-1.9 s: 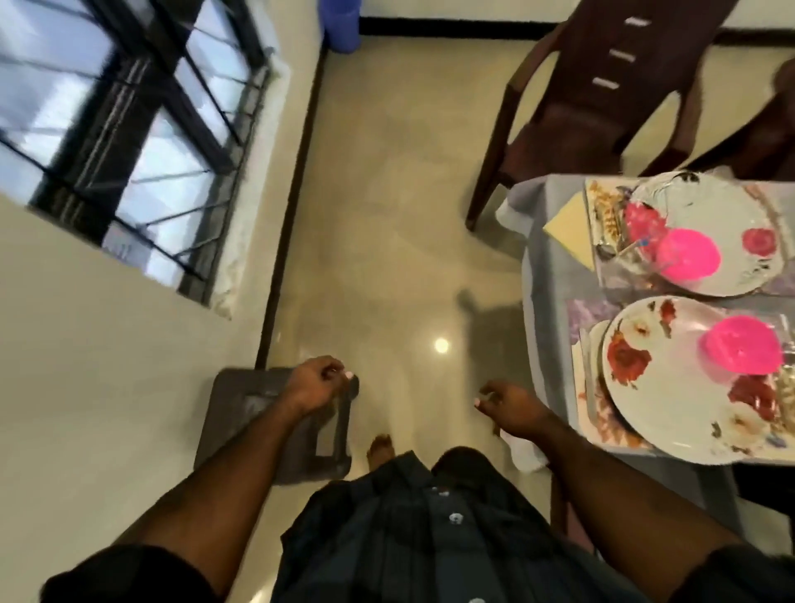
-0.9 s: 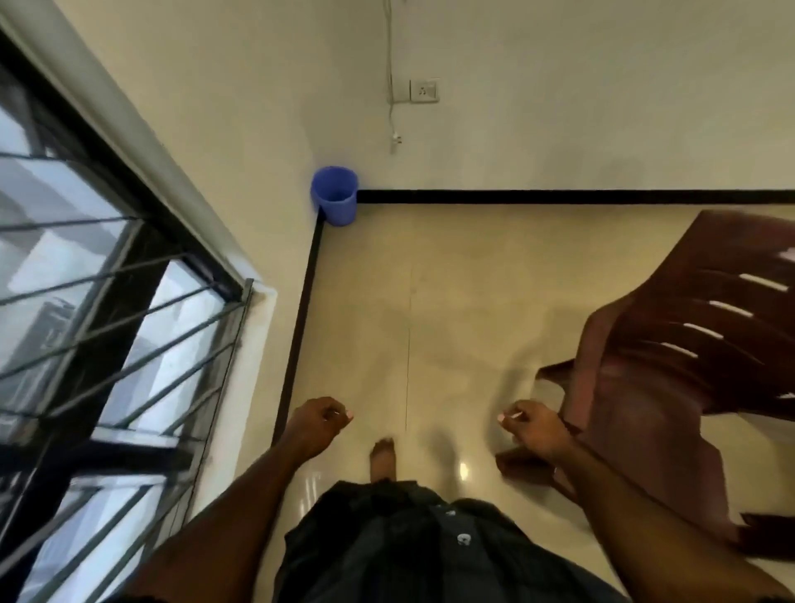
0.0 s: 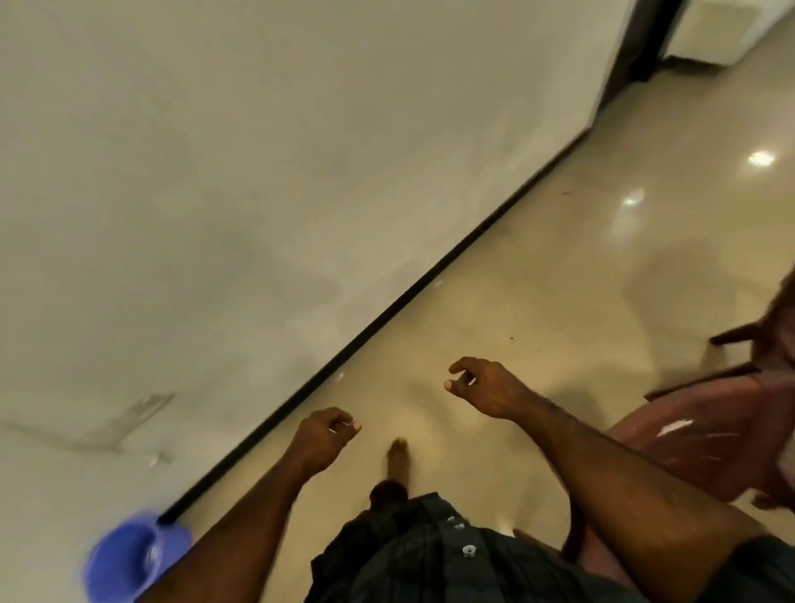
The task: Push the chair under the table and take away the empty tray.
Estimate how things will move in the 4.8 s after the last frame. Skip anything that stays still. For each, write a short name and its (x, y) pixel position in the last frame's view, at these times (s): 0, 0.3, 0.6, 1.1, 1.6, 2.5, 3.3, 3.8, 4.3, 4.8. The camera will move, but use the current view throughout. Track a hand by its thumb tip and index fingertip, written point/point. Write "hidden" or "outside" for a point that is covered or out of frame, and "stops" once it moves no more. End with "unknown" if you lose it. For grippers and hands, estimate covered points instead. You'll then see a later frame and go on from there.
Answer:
maroon plastic armchair: (689, 448) (689, 448) (689, 448) (762, 483) (748, 435) outside outside outside outside outside
left hand: (359, 429)/(353, 432) (483, 293)/(474, 293) (658, 304)/(660, 299) (719, 386)/(766, 411) (704, 363)/(741, 379) outside outside outside outside outside
right hand: (445, 385)/(452, 376) (581, 317)/(593, 312) (712, 382)/(755, 395) (672, 422)/(676, 456) (636, 397)/(642, 437) outside outside outside outside outside

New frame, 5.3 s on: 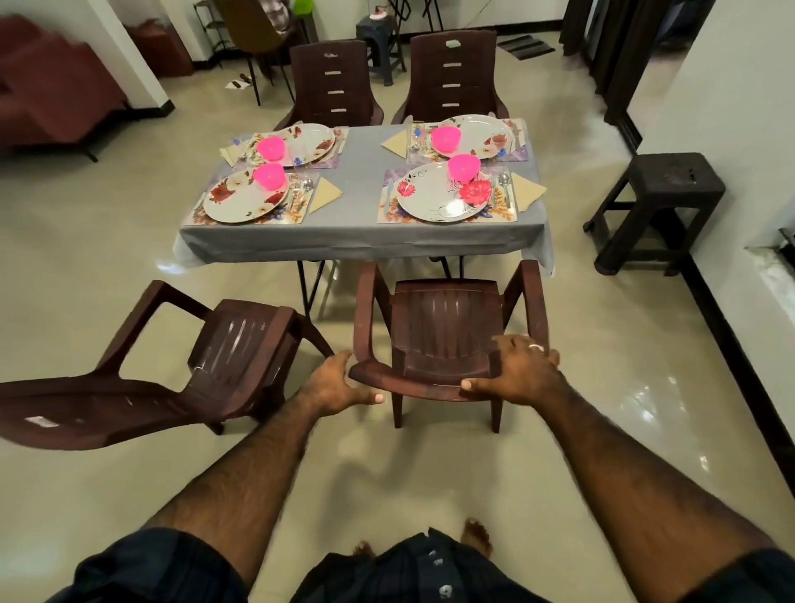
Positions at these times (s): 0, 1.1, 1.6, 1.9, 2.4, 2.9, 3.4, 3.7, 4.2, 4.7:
maroon plastic armchair: (205, 373) (214, 370) (221, 374) (222, 368) (245, 357) (273, 335) (272, 339) (275, 341) (279, 335) (283, 338)
left hand: (388, 399)/(350, 351) (26, 421)/(25, 391) outside/(7, 408) outside (32, 408)/(56, 396) (109, 374)/(125, 365) (95, 377)/(121, 369) (100, 382)/(117, 374) (111, 373)/(118, 370) (101, 382)/(118, 375)
right hand: (460, 382)/(494, 340) (92, 409)/(149, 376) (22, 437)/(92, 413) (32, 424)/(76, 424) (78, 421)/(119, 398) (161, 378)/(194, 361) (159, 385)/(188, 370) (154, 392)/(184, 375) (165, 382)/(193, 369) (162, 389)/(192, 372)

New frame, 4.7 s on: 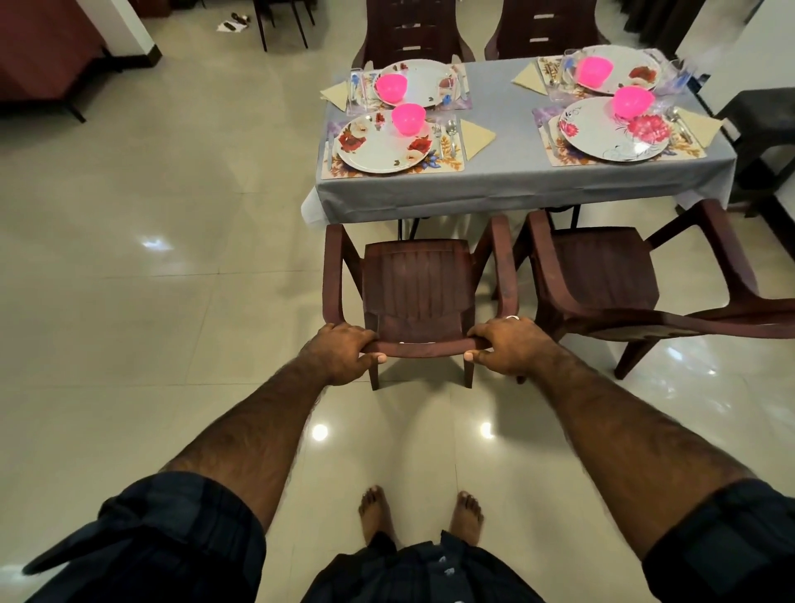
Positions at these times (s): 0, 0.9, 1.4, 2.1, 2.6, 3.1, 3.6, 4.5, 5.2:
left hand: (384, 354)/(375, 346) (166, 313)/(164, 299) (156, 232)/(152, 228) (170, 119)/(168, 123) (215, 39)/(214, 43) outside/(250, 4) outside outside outside
right hand: (464, 354)/(471, 335) (223, 294)/(262, 282) (241, 234)/(268, 234) (258, 123)/(279, 130) (286, 72)/(303, 83) outside/(326, 0) outside outside outside

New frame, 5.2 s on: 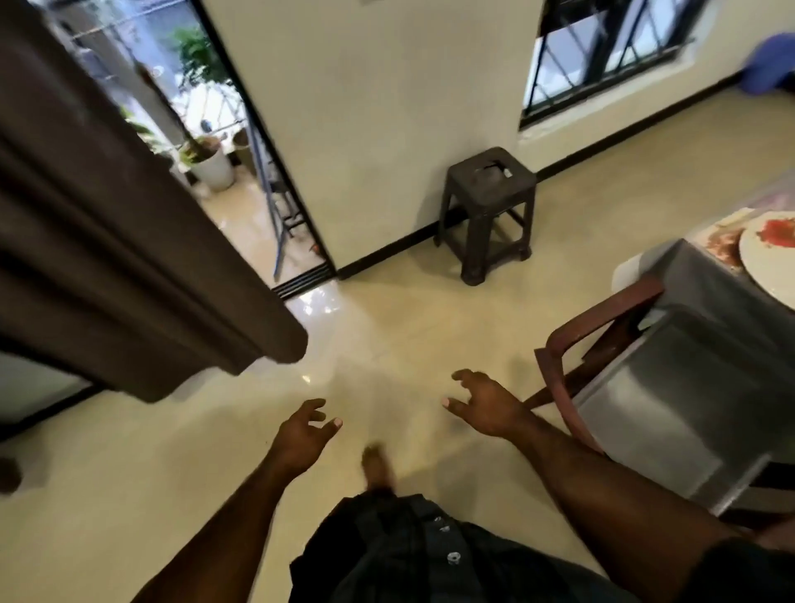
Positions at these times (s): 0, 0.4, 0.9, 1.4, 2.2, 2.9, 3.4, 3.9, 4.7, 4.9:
gray plastic tray: (683, 404) (683, 404) (683, 404) (683, 404) (688, 397) (698, 381) (770, 388) (771, 264) (709, 70) (685, 44)
left hand: (339, 423)/(326, 407) (416, 257)/(408, 249) (552, 216)/(556, 210) (674, 278)/(687, 284) (707, 348)/(721, 327) (720, 329)/(707, 322) (785, 301)/(769, 303) (741, 176)/(739, 177) (648, 31)/(646, 39) (627, 15)/(626, 18)
right hand: (442, 403)/(454, 380) (482, 259)/(500, 255) (588, 269)/(599, 285) (635, 333)/(638, 362) (623, 417)/(608, 446) (647, 423)/(643, 431) (719, 457)/(703, 477) (790, 373)/(760, 399) outside (790, 85)/(785, 100)

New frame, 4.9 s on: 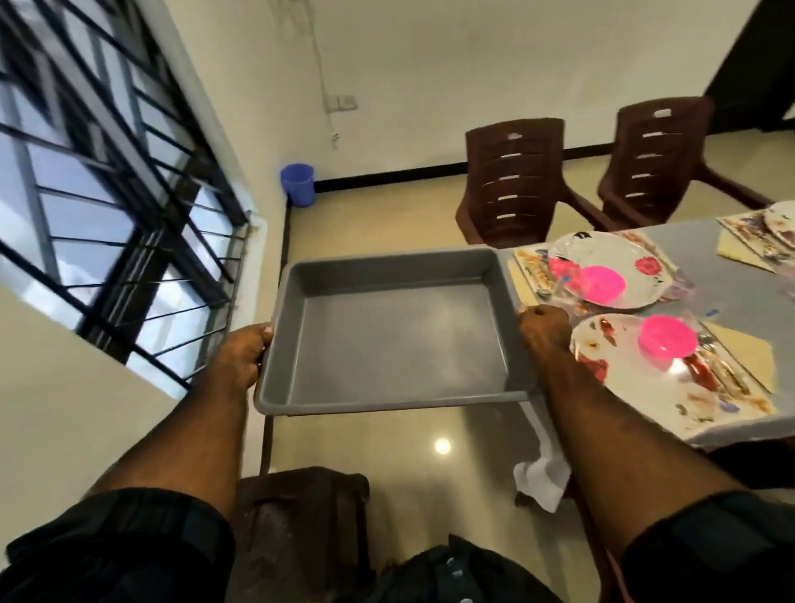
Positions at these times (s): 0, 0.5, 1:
gray plastic tray: (395, 332) (298, 357) (275, 453)
left hand: (284, 337)/(286, 339) (190, 429)/(192, 421) (216, 601)/(216, 600)
right hand: (528, 314)/(526, 318) (372, 294)/(366, 293) (295, 363)/(302, 363)

